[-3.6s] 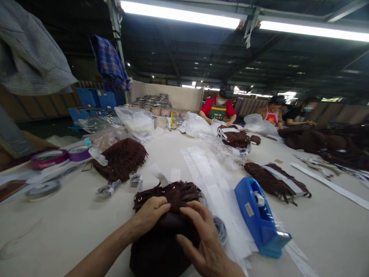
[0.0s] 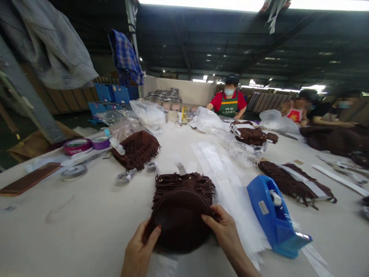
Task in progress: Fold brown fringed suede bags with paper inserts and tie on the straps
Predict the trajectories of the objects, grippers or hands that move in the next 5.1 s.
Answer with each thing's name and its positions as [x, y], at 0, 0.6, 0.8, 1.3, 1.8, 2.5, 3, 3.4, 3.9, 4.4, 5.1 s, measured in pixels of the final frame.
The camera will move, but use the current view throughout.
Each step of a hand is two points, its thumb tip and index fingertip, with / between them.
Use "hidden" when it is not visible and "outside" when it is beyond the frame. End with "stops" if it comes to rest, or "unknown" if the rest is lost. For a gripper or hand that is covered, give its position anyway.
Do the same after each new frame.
brown fringed suede bag: [182, 214] [180, 209] [179, 209] [183, 209] [182, 204] [179, 208] stops
coiled strap in white wrapping: [224, 225] [220, 226] [237, 204] [240, 178] stops
left hand: [158, 222]/[155, 217] [153, 211]/[149, 208] [154, 213]/[149, 209] [161, 218]/[156, 205] [164, 200]/[159, 191] [157, 208]/[150, 201] [158, 212]/[154, 200] [159, 212]/[152, 206] [155, 213]/[153, 208] [156, 207]/[153, 203] [154, 210]/[152, 205]
right hand: [204, 213]/[206, 214] [222, 238]/[217, 226] [239, 209]/[231, 204] [202, 211]/[200, 207] [208, 209]/[212, 205] [198, 220]/[204, 208] [195, 223]/[203, 217] [198, 218]/[212, 223] [202, 221]/[206, 217] [203, 220]/[209, 218] [202, 221]/[211, 220]

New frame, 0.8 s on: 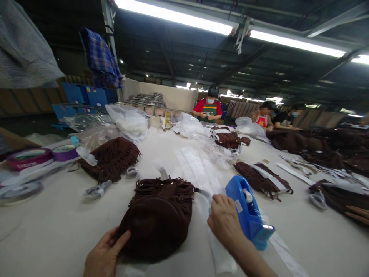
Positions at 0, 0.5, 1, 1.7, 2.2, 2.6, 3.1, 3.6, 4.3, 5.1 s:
coiled strap in white wrapping: [214, 205] [217, 180] stops
left hand: [129, 229]/[124, 225] [137, 233]/[132, 219] [140, 213]/[135, 203] [132, 223]/[125, 216] [134, 227]/[130, 214] [135, 227]/[127, 221] [130, 229]/[128, 223] [132, 222]/[129, 217] [129, 226]/[127, 220] [128, 220]/[126, 215]
right hand: [216, 210]/[210, 206] [181, 217]/[180, 214] [186, 214]/[191, 210] [178, 228]/[184, 214] [175, 231]/[183, 224] [178, 226]/[191, 228] [183, 228]/[187, 223] [183, 227]/[189, 224] [183, 228]/[191, 225] [181, 228]/[182, 223]

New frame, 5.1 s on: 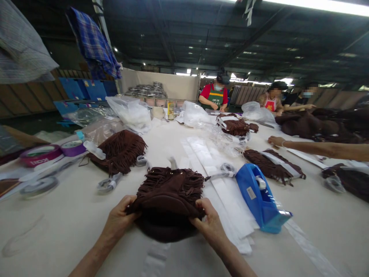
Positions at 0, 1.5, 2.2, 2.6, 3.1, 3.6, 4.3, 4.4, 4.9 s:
left hand: [142, 211]/[140, 206] [166, 208]/[170, 213] [173, 220]/[174, 219] [171, 228]/[176, 223] [168, 232]/[176, 223] [166, 233]/[176, 223] [145, 208]/[149, 196] [142, 201]/[145, 194] [165, 207]/[171, 192]
right hand: [194, 217]/[195, 212] [203, 225]/[198, 223] [185, 242]/[175, 231] [180, 251]/[169, 240] [211, 222]/[207, 229] [201, 225]/[193, 225] [175, 222]/[167, 211] [175, 222]/[166, 211] [171, 204]/[166, 194]

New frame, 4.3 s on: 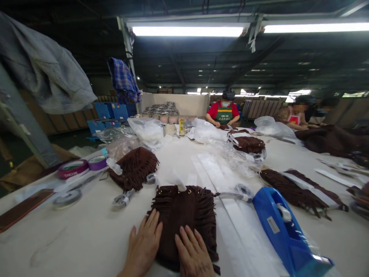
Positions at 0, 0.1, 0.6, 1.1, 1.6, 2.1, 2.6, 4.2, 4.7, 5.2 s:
brown fringed suede bag: [183, 224] [183, 226] [180, 223] [180, 226] [181, 223] [182, 221] [184, 219] [189, 219] [188, 223] [183, 217]
white paper strip: outside outside outside outside outside outside outside outside [191, 225] [195, 182]
left hand: [153, 230]/[158, 217] [151, 222]/[155, 214] [174, 231]/[181, 214] [175, 228]/[179, 212] [159, 236]/[163, 218] [167, 266]/[180, 249] [174, 249]/[183, 237] [185, 200]/[187, 191] [183, 208]/[187, 217] [185, 201]/[188, 197]
right hand: [183, 252]/[175, 238] [183, 252]/[175, 237] [180, 230]/[176, 216] [184, 226]/[187, 211] [183, 225]/[186, 209] [190, 276]/[180, 264] outside unknown

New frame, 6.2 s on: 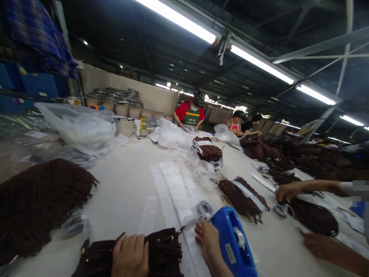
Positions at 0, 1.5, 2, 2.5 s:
brown fringed suede bag: [135, 258] hidden hidden [142, 262]
white paper strip: [149, 214] [149, 214] [149, 214] [155, 219]
right hand: [200, 215]/[201, 222] outside [152, 230]/[149, 232] [157, 207]/[157, 205]

